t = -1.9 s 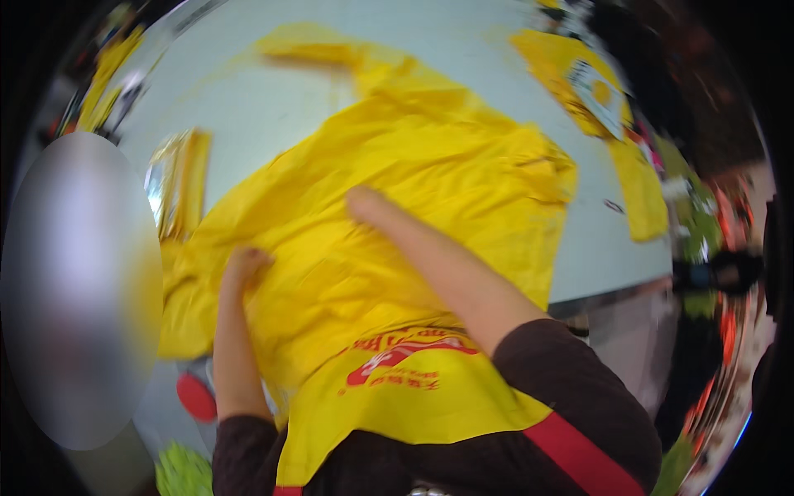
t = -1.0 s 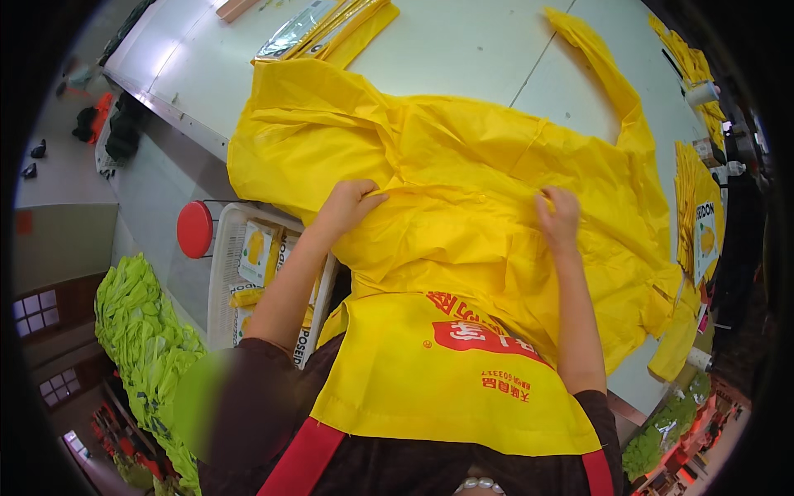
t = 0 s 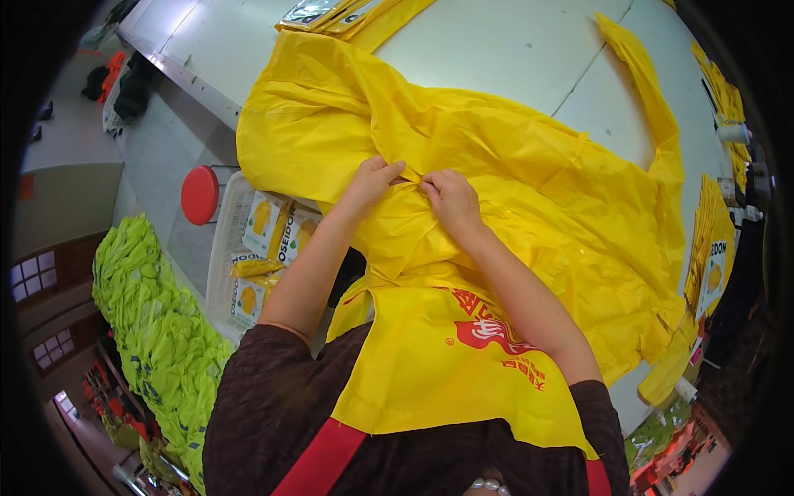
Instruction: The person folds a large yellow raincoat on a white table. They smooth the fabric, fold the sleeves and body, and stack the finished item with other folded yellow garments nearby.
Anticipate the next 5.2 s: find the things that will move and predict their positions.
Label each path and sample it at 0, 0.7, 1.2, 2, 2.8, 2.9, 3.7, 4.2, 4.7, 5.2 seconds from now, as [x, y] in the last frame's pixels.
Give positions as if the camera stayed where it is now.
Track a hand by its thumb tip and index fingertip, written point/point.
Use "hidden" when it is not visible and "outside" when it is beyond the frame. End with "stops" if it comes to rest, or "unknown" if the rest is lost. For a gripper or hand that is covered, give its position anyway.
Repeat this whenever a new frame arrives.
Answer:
large yellow raincoat: [478, 205] [492, 190] [498, 190] [478, 182] [458, 164] stops
stack of yellow packaging bags: [354, 17] [354, 17] [354, 17] [363, 3] outside stops
left hand: [404, 162]/[408, 163] [416, 180]/[419, 169] [415, 192]/[415, 175] [367, 41]/[351, 28] outside outside [308, 10]/[272, 17] [315, 9]/[313, 3] [308, 41]/[332, 14] [326, 30]/[342, 14]
right hand: [423, 187]/[427, 184] [422, 191]/[426, 186] [423, 186]/[426, 185] [486, 201]/[487, 187] [491, 204]/[490, 192] stops

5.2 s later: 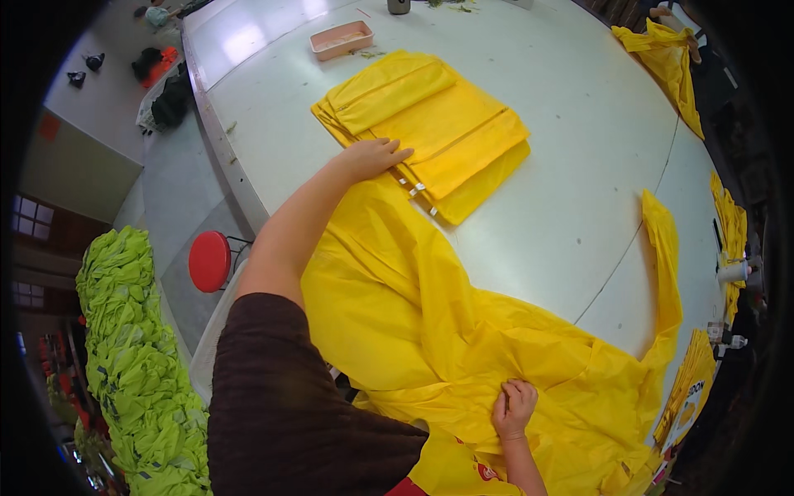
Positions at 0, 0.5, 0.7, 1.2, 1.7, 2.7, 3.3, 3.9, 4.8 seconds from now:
large yellow raincoat: [490, 372] [490, 372] [490, 372] [490, 372] [490, 372] [535, 400] [548, 456] [404, 472] [589, 489]
stack of yellow packaging bags: [422, 130] [394, 102] [380, 103] [375, 103] [363, 91] [364, 84] stops
left hand: [388, 164]/[410, 150] [423, 135]/[418, 127] [426, 123]/[419, 111] [405, 149]/[408, 117] [379, 124]/[381, 104] [313, 355]/[302, 344] [492, 465]/[503, 437] [95, 431]/[94, 396] unknown
right hand: [506, 394]/[507, 386] [505, 393]/[506, 386] [505, 394]/[506, 386] [505, 394]/[506, 386] [504, 393]/[507, 385] outside outside [565, 442]/[568, 430] outside

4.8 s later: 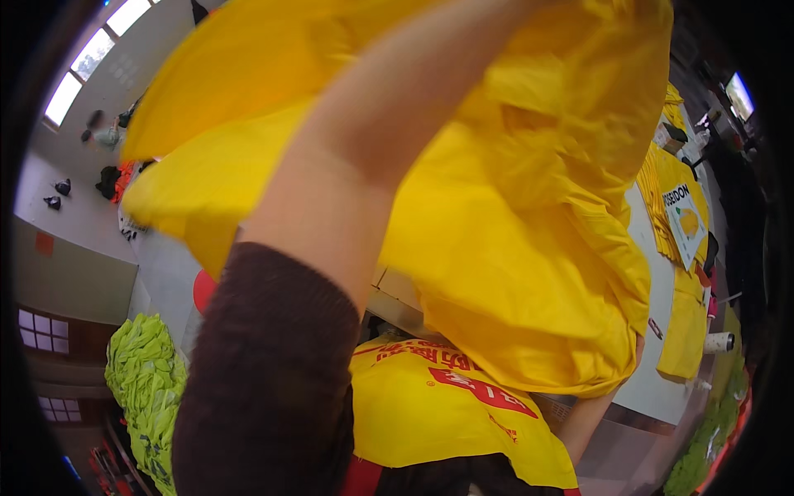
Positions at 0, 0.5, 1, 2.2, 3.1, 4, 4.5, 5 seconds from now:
large yellow raincoat: [471, 198] [487, 195] [426, 171] [434, 165] [459, 203] [435, 164] [444, 138] [488, 175]
left hand: [603, 23]/[581, 3] [454, 240]/[450, 219] [265, 186]/[255, 186] [221, 147]/[228, 145] [353, 226]/[348, 195] [335, 69]/[329, 75] [312, 21]/[310, 25] [421, 129]/[422, 107]
right hand: [636, 336]/[625, 308] [593, 373]/[586, 351] [640, 407]/[645, 398] [601, 370]/[604, 339] [635, 256]/[658, 245] [633, 170]/[629, 165] [664, 119]/[665, 120] [585, 173]/[605, 166]

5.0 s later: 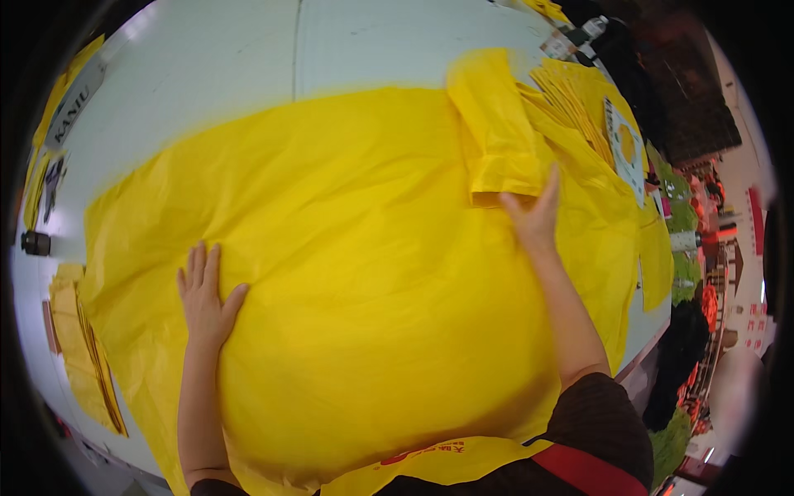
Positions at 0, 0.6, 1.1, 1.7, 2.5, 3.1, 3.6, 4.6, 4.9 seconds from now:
large yellow raincoat: [372, 273] [416, 268] [399, 266] [431, 314] [412, 324] [380, 314] [426, 331] [364, 357] [355, 349]
left hand: [236, 283]/[211, 244] [209, 319]/[179, 296] [209, 391]/[179, 381] [226, 444]/[200, 431] [526, 434]/[548, 409] [249, 416]/[224, 397] [306, 476]/[302, 477] [301, 472]/[299, 467] [308, 450]/[302, 460]
right hand: [513, 185]/[541, 160] [543, 180]/[568, 159] unknown

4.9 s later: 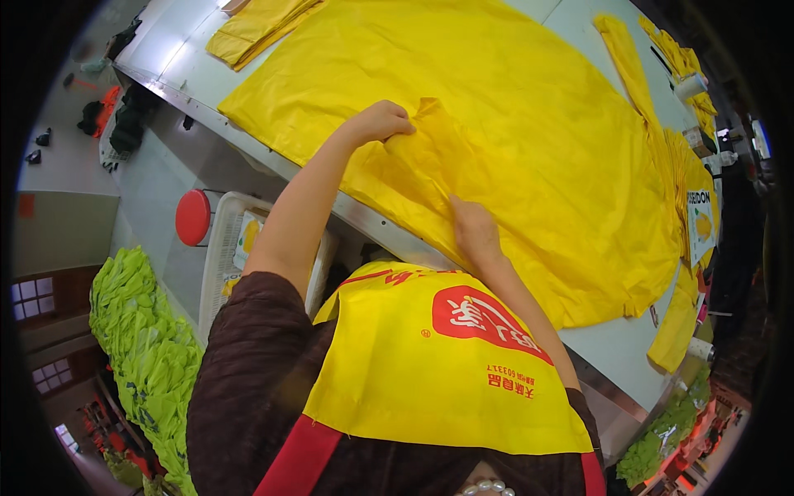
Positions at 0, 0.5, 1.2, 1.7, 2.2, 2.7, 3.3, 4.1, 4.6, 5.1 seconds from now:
large yellow raincoat: [471, 149] [480, 149] [481, 152] [475, 157] [482, 158] stops
small thread snips: [653, 317] [653, 317] [653, 317] [653, 317] [653, 317] [644, 304] [645, 315] [408, 198] [620, 297] [623, 315]
left hand: [416, 127]/[399, 134] [393, 111]/[397, 119] [440, 174]/[435, 185] [420, 192]/[418, 200] [394, 181]/[391, 182] [387, 199]/[386, 203] [404, 191]/[406, 196] [406, 195]/[408, 201] [363, 156]/[360, 156] [363, 174]/[352, 167]
right hand: [456, 219]/[458, 197] [485, 198]/[480, 190] [480, 197]/[475, 189] [476, 199]/[473, 191] [588, 236]/[596, 228] [647, 303]/[650, 305] [658, 311]/[656, 312] [418, 198]/[417, 213] [625, 287]/[622, 284] [625, 299]/[626, 287]

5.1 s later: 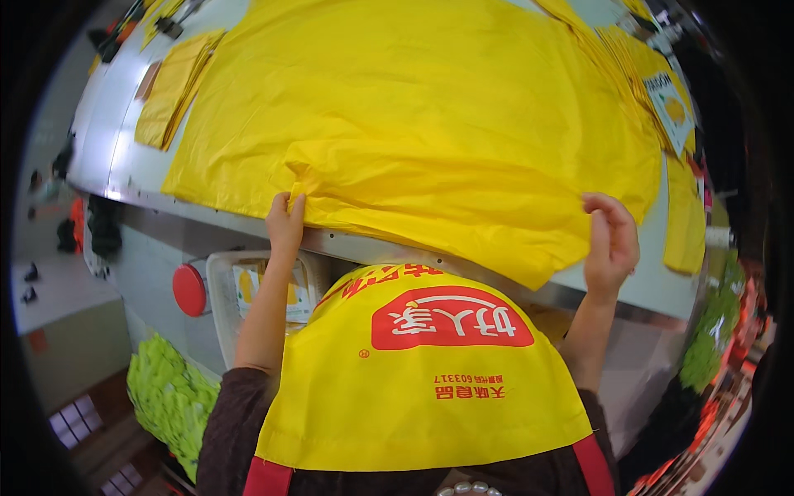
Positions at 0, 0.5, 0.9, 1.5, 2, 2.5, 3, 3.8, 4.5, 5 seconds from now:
large yellow raincoat: [422, 130] [423, 124] [421, 122] [389, 122] [410, 127] [432, 143] [427, 148] [449, 140] [438, 143] [427, 142]
small thread snips: [622, 235] [631, 255] stops
left hand: [300, 198]/[290, 195] [233, 193]/[230, 198] [210, 193]/[208, 194] [175, 151]/[166, 154] [316, 109]/[305, 90] [344, 159]/[334, 136] [453, 63]/[447, 41] [376, 25]/[369, 18] [303, 43]/[292, 54] [311, 64]/[307, 75]
right hand: [602, 221]/[599, 207] [528, 315]/[525, 266] [564, 266]/[557, 249] [620, 201]/[610, 194] [561, 159]/[571, 141] [514, 209]/[525, 183] [519, 17]/[523, 5] [525, 81]/[516, 54] [621, 130]/[617, 115] [528, 78]/[530, 61]

